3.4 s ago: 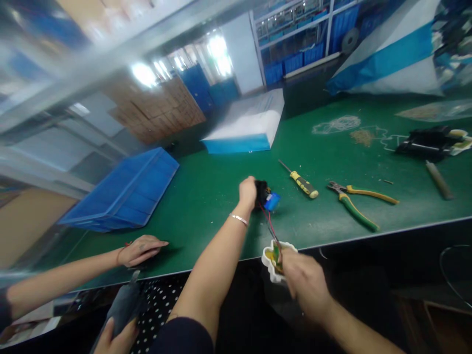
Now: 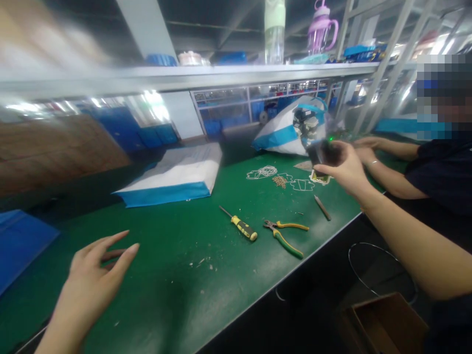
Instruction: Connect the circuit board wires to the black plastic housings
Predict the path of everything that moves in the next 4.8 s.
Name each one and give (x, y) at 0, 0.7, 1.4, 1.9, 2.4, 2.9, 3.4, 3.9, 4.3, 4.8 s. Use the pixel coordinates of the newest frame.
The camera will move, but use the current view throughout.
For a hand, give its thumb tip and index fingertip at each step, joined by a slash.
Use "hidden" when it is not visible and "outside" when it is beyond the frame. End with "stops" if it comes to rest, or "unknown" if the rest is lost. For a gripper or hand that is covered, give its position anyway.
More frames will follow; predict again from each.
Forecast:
black plastic housing: (324, 154) (219, 279) (218, 277) (202, 280) (204, 282) (202, 291) (212, 286) stops
white-framed circuit board with wires: (320, 177) (243, 263) (237, 267) (258, 269) (249, 282) (239, 265) (230, 260) stops
green and yellow cutting pliers: (283, 233) (283, 233) (283, 233) (283, 233) (283, 233) (283, 233) (283, 233) (275, 249) (246, 313) (240, 312)
right hand: (316, 168)/(333, 143) (219, 304)/(225, 255) (237, 280)/(240, 247) (263, 279)/(249, 262) (250, 294)/(246, 261) (252, 276)/(237, 275) (263, 259)/(263, 244) (275, 254)/(273, 249) (245, 310)/(243, 331) (239, 306)/(243, 327)

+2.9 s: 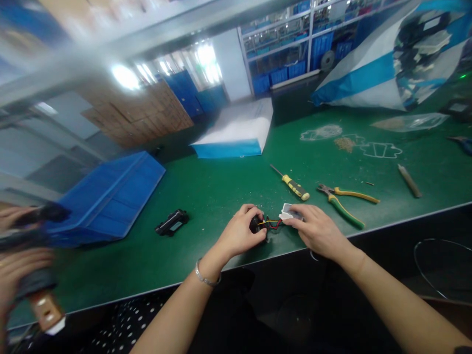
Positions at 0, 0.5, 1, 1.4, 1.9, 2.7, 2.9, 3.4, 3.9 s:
white-framed circuit board with wires: (291, 213) (282, 207) stops
green and yellow cutting pliers: (344, 201) (344, 201) (329, 209) (296, 249) (290, 247) (290, 241) (289, 240) (291, 247) (291, 245)
left hand: (264, 230)/(263, 220) (266, 227)/(266, 228) (265, 226)/(266, 229) (264, 224)/(266, 228) (265, 225)/(266, 228) (265, 224)/(267, 229) (264, 225)/(267, 229) (266, 226)/(268, 231) (267, 227)/(271, 231)
right hand: (300, 226)/(286, 222) (313, 215)/(314, 203) (329, 214)/(324, 210) (294, 247)/(289, 261) (289, 243)/(289, 258) (285, 245)/(287, 247) (285, 245)/(287, 247) (286, 246)/(285, 253) (287, 251)/(286, 242)

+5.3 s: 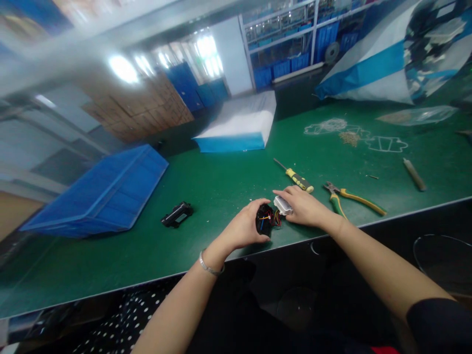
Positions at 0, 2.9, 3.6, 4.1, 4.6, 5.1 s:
black plastic housing: (265, 219) (241, 216) (239, 212) (241, 213) (245, 213) (248, 215)
white-framed circuit board with wires: (282, 206) hidden (296, 214) stops
left hand: (268, 238)/(269, 202) (248, 234)/(248, 201) (242, 217)/(243, 199) (242, 202)/(246, 202) (252, 204)/(250, 195) (253, 204)/(255, 201)
right hand: (290, 211)/(277, 191) (260, 228)/(259, 222) (258, 224)/(256, 221) (258, 221)/(258, 217) (251, 227)/(263, 236) (255, 232)/(267, 244)

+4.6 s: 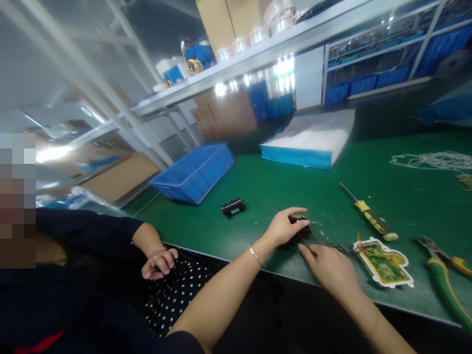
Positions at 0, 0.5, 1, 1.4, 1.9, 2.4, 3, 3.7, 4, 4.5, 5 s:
black plastic housing: (299, 228) (301, 231) (302, 226) (305, 227) (304, 223) (307, 226) (314, 230) (287, 220) (292, 223) (286, 215) (293, 219)
left hand: (309, 222)/(307, 211) (311, 223)/(312, 220) (310, 221)/(312, 218) (309, 223)/(316, 220) (314, 223)/(318, 221) (315, 223)/(315, 219) (323, 226)/(324, 223) (294, 215)/(296, 212) (293, 207)/(294, 204) (293, 203)/(292, 201) (299, 210)/(300, 207)
right hand: (302, 245)/(311, 260) (307, 253)/(317, 272) (319, 261)/(326, 271) (316, 246)/(314, 249) (347, 216)/(345, 227) (324, 243)/(327, 265) (329, 258)/(330, 279) (317, 238)/(313, 223) (302, 227)/(305, 237) (316, 245)/(334, 268) (325, 227)/(324, 220)

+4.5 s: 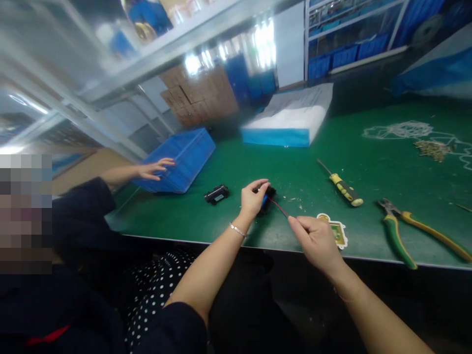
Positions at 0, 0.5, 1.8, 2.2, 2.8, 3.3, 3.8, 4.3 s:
black plastic housing: (265, 198) (272, 201) (273, 195) (273, 199) (277, 199) (279, 200) stops
white-framed circuit board with wires: (335, 232) (335, 232) hidden hidden (281, 226) (291, 236) (301, 234) (301, 215)
left hand: (271, 185)/(271, 184) (277, 192)/(278, 189) (280, 193)/(280, 188) (282, 198)/(281, 194) (285, 200)/(283, 195) stops
right hand: (290, 220)/(307, 238) (299, 204)/(299, 198) unknown

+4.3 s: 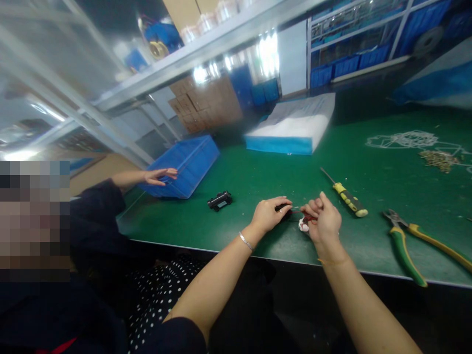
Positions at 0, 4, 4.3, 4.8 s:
black plastic housing: (283, 210) (225, 210) stops
black plastic housing: hidden hidden (278, 224) (267, 221)
left hand: (289, 205)/(290, 202) (303, 223)/(306, 201) (287, 215)/(287, 207) (277, 213)/(280, 213)

